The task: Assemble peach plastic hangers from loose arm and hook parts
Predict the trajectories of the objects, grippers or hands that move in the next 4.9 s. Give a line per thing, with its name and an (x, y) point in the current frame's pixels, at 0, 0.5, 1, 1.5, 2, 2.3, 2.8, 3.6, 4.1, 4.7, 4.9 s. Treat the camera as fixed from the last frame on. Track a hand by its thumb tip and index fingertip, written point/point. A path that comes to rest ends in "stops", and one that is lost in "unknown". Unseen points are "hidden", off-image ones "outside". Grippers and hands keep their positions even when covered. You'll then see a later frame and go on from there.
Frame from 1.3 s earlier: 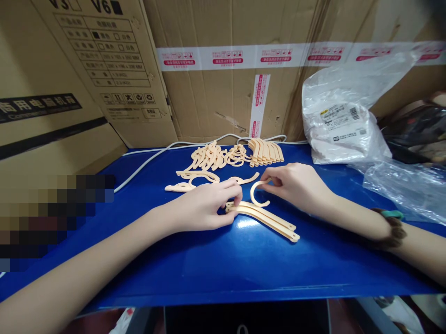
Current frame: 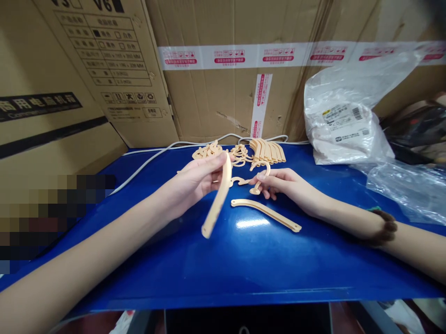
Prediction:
curved peach hanger arm: (220, 196) (230, 193) (230, 192) (233, 192) (239, 190) (244, 191) (244, 192) (246, 194) stops
left hand: (232, 156)/(230, 165) (237, 189)/(225, 198) (237, 191)/(229, 201) (241, 194)/(240, 194) (244, 194)/(249, 191) (244, 197)/(253, 186) (242, 199)/(251, 190) stops
right hand: (255, 177)/(250, 187) (255, 185)/(249, 171) (255, 182)/(250, 166) (258, 177)/(257, 159) stops

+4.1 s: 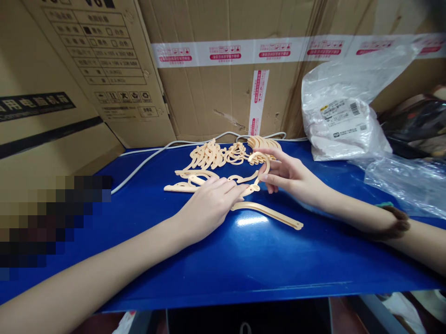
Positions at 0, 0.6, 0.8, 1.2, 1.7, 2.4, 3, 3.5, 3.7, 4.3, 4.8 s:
peach plastic hanger hook: (267, 167) (266, 168) (266, 168) (267, 168) (260, 168) (238, 169) (241, 170) (241, 170) (241, 171) (242, 174) (244, 175)
curved peach hanger arm: (245, 192) (245, 193) (245, 193) (245, 194) (232, 188) (212, 207) (214, 209) (214, 209) (215, 209) (216, 206) (215, 209)
curved peach hanger arm: (268, 212) (268, 212) (268, 212) (268, 212) (268, 212) (247, 198) (249, 199) (249, 200) (250, 201) (252, 196) (255, 196)
left hand: (242, 197)/(247, 192) (242, 197)/(247, 191) (242, 197)/(248, 190) (241, 196)/(246, 189) (237, 189)/(241, 188) (239, 192)/(235, 190) (240, 189)/(241, 191) (241, 187)/(240, 190) (241, 187)/(240, 190) (240, 184)/(239, 195) (242, 188)/(245, 196)
right hand: (259, 178)/(253, 153) (259, 178)/(252, 156) (259, 179)/(252, 155) (258, 180)/(252, 156) (252, 184)/(247, 163) (252, 195)/(250, 197) (253, 192)/(251, 199) (252, 193)/(246, 196) (248, 195)/(250, 198) (245, 202)/(252, 201) (247, 202)/(251, 198)

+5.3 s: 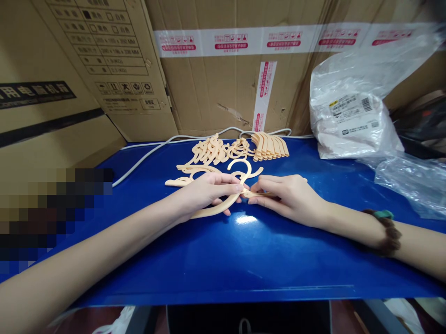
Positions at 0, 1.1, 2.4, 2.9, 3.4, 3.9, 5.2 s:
curved peach hanger arm: (217, 209) (221, 207) (229, 203) (230, 200) (231, 198) (231, 202) (231, 202)
left hand: (248, 189)/(249, 194) (247, 189)/(247, 195) (248, 186)/(245, 202) (248, 184)/(243, 207) stops
right hand: (251, 201)/(253, 199) (251, 199)/(256, 202) (249, 199)/(252, 203) (249, 197)/(253, 202) (249, 193)/(255, 200) (250, 198)/(257, 202) (250, 196)/(252, 189)

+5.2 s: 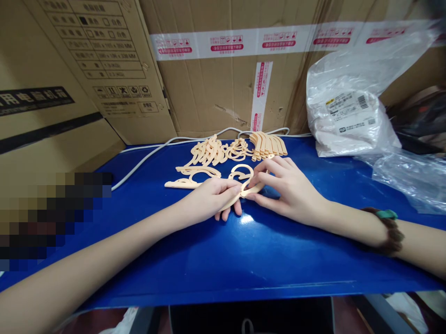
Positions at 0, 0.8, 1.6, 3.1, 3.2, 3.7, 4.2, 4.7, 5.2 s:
peach plastic hanger hook: (249, 172) (247, 171) (236, 181) (260, 172) (260, 172) (263, 168) (260, 172) (259, 176) (258, 177)
curved peach hanger arm: (230, 202) (228, 202) (249, 209) (265, 188) (265, 187) (270, 185) (266, 189) stops
curved peach hanger arm: (258, 187) (262, 165) (242, 172) (256, 165) (256, 165) (260, 160) (257, 167) (255, 170) (255, 172)
flat notched peach hanger extension: (242, 175) (242, 175) (242, 175) (242, 175) (243, 178) (249, 188) (261, 215) (259, 204) (245, 199)
left hand: (246, 189)/(240, 208) (245, 188)/(242, 202) (250, 202)/(243, 216) (238, 192)/(240, 184) (236, 192)/(240, 184) (237, 202)/(244, 196) (248, 217)/(255, 211) (241, 205)/(238, 206) (241, 174)/(242, 171)
right hand: (248, 196)/(251, 189) (250, 193)/(253, 186) (252, 194)/(249, 192) (274, 171)/(262, 172) (273, 171)/(262, 170) (270, 168)/(270, 162) (268, 171)/(264, 167) (266, 172)/(262, 174) (265, 173)/(260, 176)

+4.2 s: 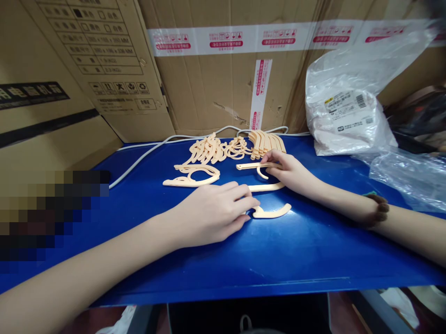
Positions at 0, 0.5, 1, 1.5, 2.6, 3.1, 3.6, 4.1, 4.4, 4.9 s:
curved peach hanger arm: (265, 187) (263, 188) (262, 189) (250, 189) (257, 180) (251, 184) (251, 185) (249, 187) stops
curved peach hanger arm: (256, 165) (254, 168) (254, 170) (251, 170) (274, 159) (273, 157) (273, 155) (270, 159) (268, 161) (265, 164)
flat notched peach hanger extension: (260, 212) (259, 202) (245, 196) (211, 202) (220, 180) (228, 172) (236, 182) (236, 186) stops
left hand: (247, 215)/(254, 209) (239, 203)/(237, 204) (240, 172)/(241, 169) (241, 172)/(239, 185) (248, 184)/(232, 178) (230, 167)/(231, 186) (240, 182)/(229, 195) (241, 192)/(227, 190) stops
right hand: (267, 169)/(263, 166) (265, 171)/(261, 173) (263, 171)/(259, 174) (248, 193)/(251, 194) (252, 186)/(251, 181) (254, 189)/(246, 185) (253, 190)/(245, 184) (253, 191)/(246, 186) (252, 191)/(246, 188) (251, 192)/(245, 191)

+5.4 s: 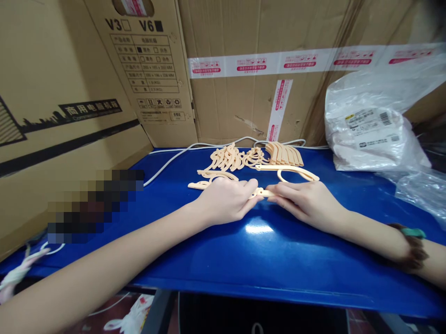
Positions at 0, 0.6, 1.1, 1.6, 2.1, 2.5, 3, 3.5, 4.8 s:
peach plastic hanger hook: (279, 174) (278, 176) (273, 180) (272, 171) (273, 178) (273, 176) (272, 174) (270, 174) (265, 184)
curved peach hanger arm: (268, 193) (268, 194) (270, 200) (277, 191) (278, 198) (280, 208) (269, 206) (265, 210) (274, 209)
curved peach hanger arm: (289, 168) (287, 171) (280, 174) (273, 164) (273, 169) (272, 168) (276, 166) (276, 167) (271, 178)
flat notched peach hanger extension: (255, 193) (255, 195) (250, 192) (246, 190) (247, 195) (253, 190) (259, 184) (258, 190) (260, 206)
left hand: (260, 197)/(246, 195) (260, 197)/(245, 196) (265, 204)/(247, 204) (254, 190)/(240, 191) (255, 196)/(240, 198) (252, 210)/(251, 209) (238, 189)/(258, 193) (242, 195)/(257, 200) (259, 207)/(263, 209)
right hand: (273, 198)/(264, 193) (272, 199)/(265, 196) (271, 206)/(268, 205) (288, 168)/(285, 177) (278, 177)/(279, 187) (280, 178)/(277, 184) (285, 180)/(276, 181) (281, 180)/(275, 183) (279, 189)/(271, 181)

